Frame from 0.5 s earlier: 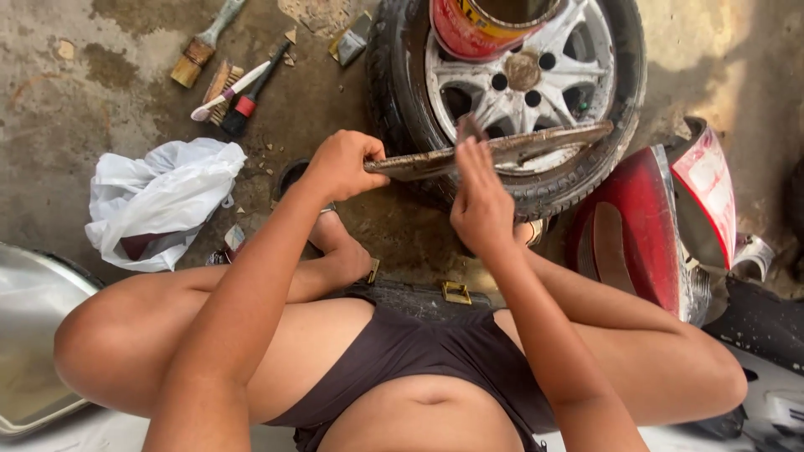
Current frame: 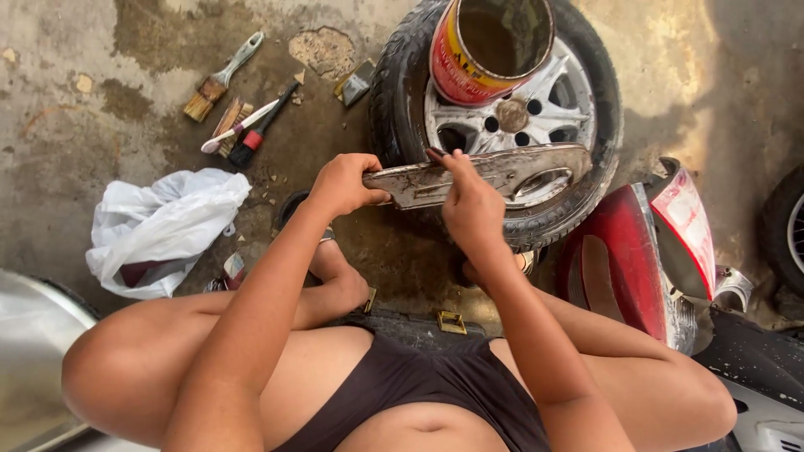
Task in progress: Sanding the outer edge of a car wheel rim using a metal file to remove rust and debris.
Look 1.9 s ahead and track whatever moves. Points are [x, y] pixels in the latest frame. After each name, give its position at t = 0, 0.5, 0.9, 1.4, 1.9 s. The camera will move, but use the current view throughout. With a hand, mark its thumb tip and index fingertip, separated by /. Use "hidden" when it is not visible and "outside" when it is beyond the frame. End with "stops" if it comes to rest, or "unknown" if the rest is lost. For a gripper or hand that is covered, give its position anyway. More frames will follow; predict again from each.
long rusty silver metal cover: [482, 176] [475, 168] [456, 178] stops
folded brown sandpaper piece: [437, 157] [457, 164] [464, 181] stops
left hand: [386, 200]/[379, 184] [383, 181]/[377, 151] [434, 103]/[426, 93] [471, 136]/[474, 146] [519, 130]/[547, 118]
right hand: [456, 181]/[443, 156] [457, 185]/[455, 172] [474, 41]/[487, 45] [478, 102]/[477, 132] [526, 118]/[523, 111]

